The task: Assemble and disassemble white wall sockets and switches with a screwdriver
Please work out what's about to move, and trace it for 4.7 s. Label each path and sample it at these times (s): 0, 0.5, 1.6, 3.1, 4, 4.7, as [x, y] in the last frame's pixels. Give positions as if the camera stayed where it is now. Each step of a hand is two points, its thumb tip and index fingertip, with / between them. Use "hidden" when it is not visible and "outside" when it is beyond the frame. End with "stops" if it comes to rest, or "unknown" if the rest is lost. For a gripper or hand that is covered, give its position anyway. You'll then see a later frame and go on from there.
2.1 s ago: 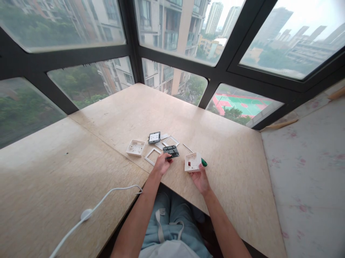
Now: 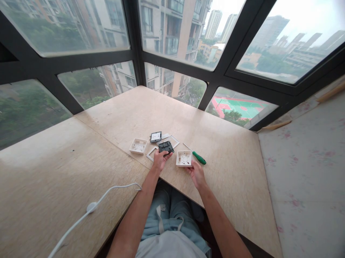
white square mounting box: [184, 158] [184, 160] [181, 160] [171, 153] stops
green-handled screwdriver: [195, 154] [195, 154] [195, 154] [196, 155] [181, 143] [181, 143]
left hand: [169, 152]/[165, 148] [163, 145]/[163, 147] [165, 152]/[170, 148] [176, 178]/[181, 174] [176, 181]/[180, 183] [186, 177]/[187, 177]
right hand: [191, 160]/[189, 159] [189, 163]/[189, 159] [184, 167]/[185, 159] [197, 162]/[197, 158] [190, 153]/[189, 152] [241, 200]/[237, 197]

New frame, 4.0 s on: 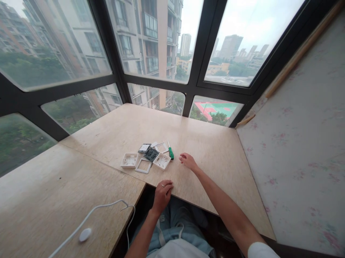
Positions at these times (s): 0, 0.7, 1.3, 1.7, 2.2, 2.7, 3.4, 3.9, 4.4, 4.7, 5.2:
left hand: [170, 187]/[175, 188] [179, 181]/[181, 181] [178, 180]/[179, 181] [177, 180]/[178, 182] [176, 183]/[178, 184] [176, 184]/[179, 183] [174, 179]/[173, 180] [160, 170]/[155, 175] [167, 168]/[154, 159] [165, 168]/[151, 160] [167, 171]/[155, 160]
right hand: [180, 157]/[179, 157] [231, 192]/[228, 189] [231, 193]/[229, 190] [231, 193]/[228, 190] [226, 189]/[224, 190] [226, 190]/[225, 189] [229, 187]/[229, 187] stops

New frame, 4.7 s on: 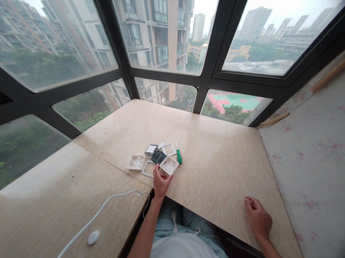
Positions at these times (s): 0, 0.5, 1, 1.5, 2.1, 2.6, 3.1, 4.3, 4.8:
white square mounting box: [169, 166] [174, 170] [214, 186] stops
dark gray socket module: [158, 156] [158, 156] [158, 156] [158, 156] [158, 156] [158, 156] [158, 156] [160, 157] [190, 161]
left hand: [172, 173]/[158, 163] [175, 178]/[161, 165] [208, 197]/[206, 173] [206, 195]/[205, 171] [207, 195]/[206, 175] [204, 186]/[204, 175] [203, 186]/[202, 177] [193, 185]/[195, 185] [193, 183]/[196, 182]
right hand: [246, 200]/[246, 199] [247, 201]/[247, 198] [249, 199]/[246, 197] [250, 199]/[246, 196] [247, 202]/[244, 198] [247, 201]/[244, 198] [247, 188]/[245, 187] [160, 165]/[164, 148] [194, 173]/[199, 151]

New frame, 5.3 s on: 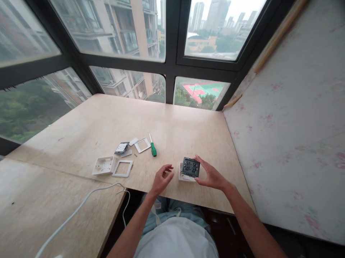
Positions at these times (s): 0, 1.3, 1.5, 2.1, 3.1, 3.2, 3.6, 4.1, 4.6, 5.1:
left hand: [173, 173]/[172, 167] [186, 181]/[183, 161] [186, 181]/[183, 161] [186, 180]/[183, 162] [186, 184]/[183, 163] [186, 183]/[183, 163] [186, 184]/[183, 164] [185, 180]/[185, 167] stops
right hand: [197, 178]/[196, 155] [195, 182]/[191, 163] stops

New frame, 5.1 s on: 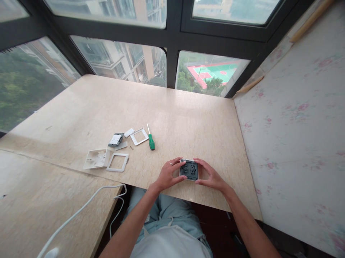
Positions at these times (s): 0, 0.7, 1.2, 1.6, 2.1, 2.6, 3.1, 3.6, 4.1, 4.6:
small metal screw: [132, 148] [132, 148] [132, 148] [132, 148] [132, 149] [143, 155] [201, 164] [200, 169] [196, 169] [196, 170]
left hand: [186, 178]/[185, 162] [185, 182]/[182, 158] [186, 184]/[182, 157] [183, 174]/[180, 157] [182, 172]/[182, 158] [184, 178]/[182, 162] [184, 180]/[182, 160] [189, 183]/[183, 156] [190, 180]/[189, 160] [190, 180]/[188, 161]
right hand: [196, 182]/[194, 160] [202, 170]/[199, 158] [189, 153]/[189, 150] [130, 150]/[131, 148] [133, 148]/[134, 150] [142, 154]/[145, 153] [203, 165]/[203, 163] [202, 170]/[198, 169] [199, 170]/[194, 169] [199, 172]/[195, 169]

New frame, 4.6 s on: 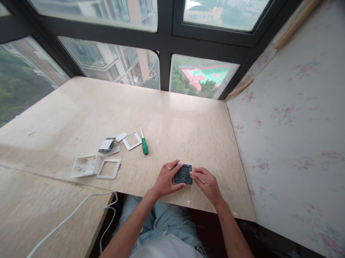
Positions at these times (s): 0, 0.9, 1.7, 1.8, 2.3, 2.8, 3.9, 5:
green-handled screwdriver: [144, 143] [144, 143] [144, 143] [144, 143] [157, 145] [210, 158] [209, 170] [210, 170]
right hand: [193, 176]/[189, 174] [195, 175]/[192, 173] [142, 153]/[148, 145] [138, 153]/[146, 145] [159, 147]/[161, 142] [221, 159]/[223, 151] [215, 174]/[214, 167] [215, 172]/[215, 164]

